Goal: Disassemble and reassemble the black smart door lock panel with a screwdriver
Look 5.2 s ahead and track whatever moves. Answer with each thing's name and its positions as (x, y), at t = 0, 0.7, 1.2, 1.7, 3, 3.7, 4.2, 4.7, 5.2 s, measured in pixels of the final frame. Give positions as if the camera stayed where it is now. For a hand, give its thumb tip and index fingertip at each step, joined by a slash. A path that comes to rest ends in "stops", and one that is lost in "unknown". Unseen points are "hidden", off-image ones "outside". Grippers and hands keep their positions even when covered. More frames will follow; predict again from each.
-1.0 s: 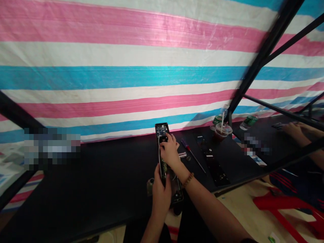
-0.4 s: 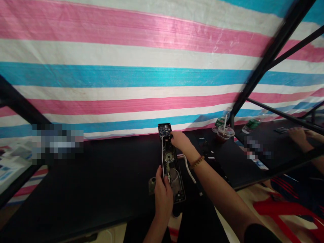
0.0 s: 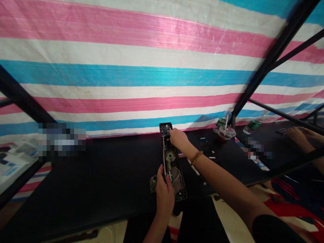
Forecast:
loose white connector cable: (192, 165) (202, 148) stops
left hand: (166, 174)/(163, 165) (167, 175)/(163, 166) (169, 176)/(165, 167) (169, 177)/(166, 168) (171, 181)/(165, 168) (164, 178)/(164, 169) (163, 179)/(164, 169) (162, 179)/(164, 169) (165, 176)/(163, 171)
right hand: (171, 136)/(171, 136) (193, 124)/(191, 122) (181, 160)/(179, 155) (178, 165)/(177, 158) (179, 166)/(178, 160) (182, 165)/(180, 160) (184, 166)/(179, 159) (183, 165)/(179, 159) (181, 166)/(178, 159)

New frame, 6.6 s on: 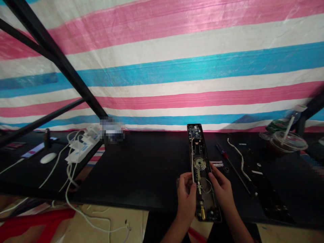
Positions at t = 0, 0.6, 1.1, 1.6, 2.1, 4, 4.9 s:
left hand: (196, 182)/(194, 176) (192, 187)/(191, 171) (195, 199)/(192, 173) (193, 194)/(193, 173) (195, 181)/(192, 170) unknown
right hand: (210, 173)/(208, 163) (212, 175)/(210, 165) (217, 178)/(212, 165) (214, 177)/(211, 163) (212, 181)/(208, 163) (215, 177)/(209, 165) (210, 184)/(208, 166)

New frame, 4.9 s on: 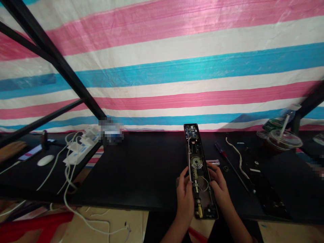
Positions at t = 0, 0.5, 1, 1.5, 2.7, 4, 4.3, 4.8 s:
left hand: (191, 179)/(188, 169) (191, 179)/(188, 169) (192, 181)/(188, 168) (190, 186)/(188, 168) (188, 188)/(188, 168) (191, 181)/(189, 168) stops
right hand: (209, 182)/(207, 165) (207, 177)/(207, 166) (208, 174)/(207, 164) (211, 176)/(208, 166) (212, 176)/(208, 164) (209, 181)/(206, 163) (209, 181)/(205, 163) (207, 173)/(205, 164)

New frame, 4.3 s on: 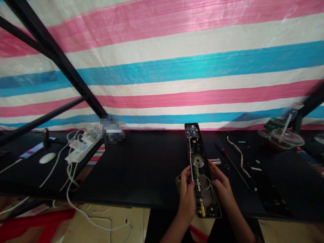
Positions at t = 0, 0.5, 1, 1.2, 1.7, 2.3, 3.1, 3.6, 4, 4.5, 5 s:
left hand: (193, 180)/(191, 168) (192, 181)/(191, 170) (193, 181)/(192, 169) (193, 184)/(192, 171) (195, 186)/(193, 171) (195, 184)/(193, 170) (195, 187)/(192, 168) (194, 187)/(189, 167) (196, 186)/(191, 170) (193, 184)/(191, 171) (183, 177)/(182, 171)
right hand: (210, 179)/(207, 161) (209, 171)/(206, 162) (210, 172)/(206, 164) (211, 173)/(208, 165) (212, 173)/(209, 166) (212, 172)/(208, 166) (214, 171)/(209, 161) (212, 173)/(209, 161) (212, 178)/(210, 166) (219, 174)/(216, 163) (224, 162)/(219, 159)

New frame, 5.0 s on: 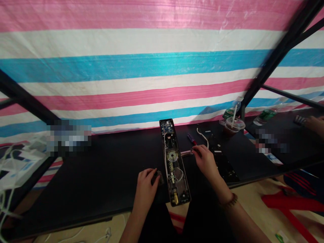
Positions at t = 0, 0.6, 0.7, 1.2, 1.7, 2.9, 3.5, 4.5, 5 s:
brass-coloured metal cover plate: (158, 178) (160, 167) (167, 162) (175, 158) stops
small metal ring piece: (193, 152) (172, 155) (172, 156) hidden hidden hidden hidden hidden hidden
left hand: (158, 174)/(157, 169) (158, 164)/(157, 158) (163, 158)/(164, 153) (174, 157)/(176, 152) (169, 166)/(167, 156) (169, 173)/(166, 162) stops
right hand: (192, 152)/(189, 151) (172, 158)/(171, 153) (175, 160)/(174, 150) (197, 163)/(194, 158) (191, 144)/(188, 141) (167, 147)/(165, 148) (167, 147)/(165, 148) (164, 133)/(163, 134) (162, 133)/(161, 135)

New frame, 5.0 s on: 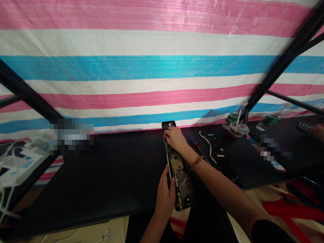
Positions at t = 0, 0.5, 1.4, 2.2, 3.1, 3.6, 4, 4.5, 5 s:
loose white connector cable: (210, 145) (210, 145) (210, 145) (210, 145) (210, 145) (210, 145) (209, 147) (202, 153) (196, 156)
left hand: (172, 177)/(168, 166) (173, 179)/(169, 167) (173, 180)/(170, 167) (174, 180)/(171, 167) (147, 168)/(147, 167) (148, 168)/(147, 168) (147, 169)/(146, 164) (148, 168)/(147, 163) (180, 182)/(174, 167)
right hand: (166, 135)/(164, 137) (165, 137)/(163, 138) (168, 136)/(167, 139) (168, 137)/(167, 139) (209, 152)/(209, 149) (216, 148)/(216, 147) (199, 129)/(201, 129) (182, 133)/(180, 134) (176, 137)/(176, 138)

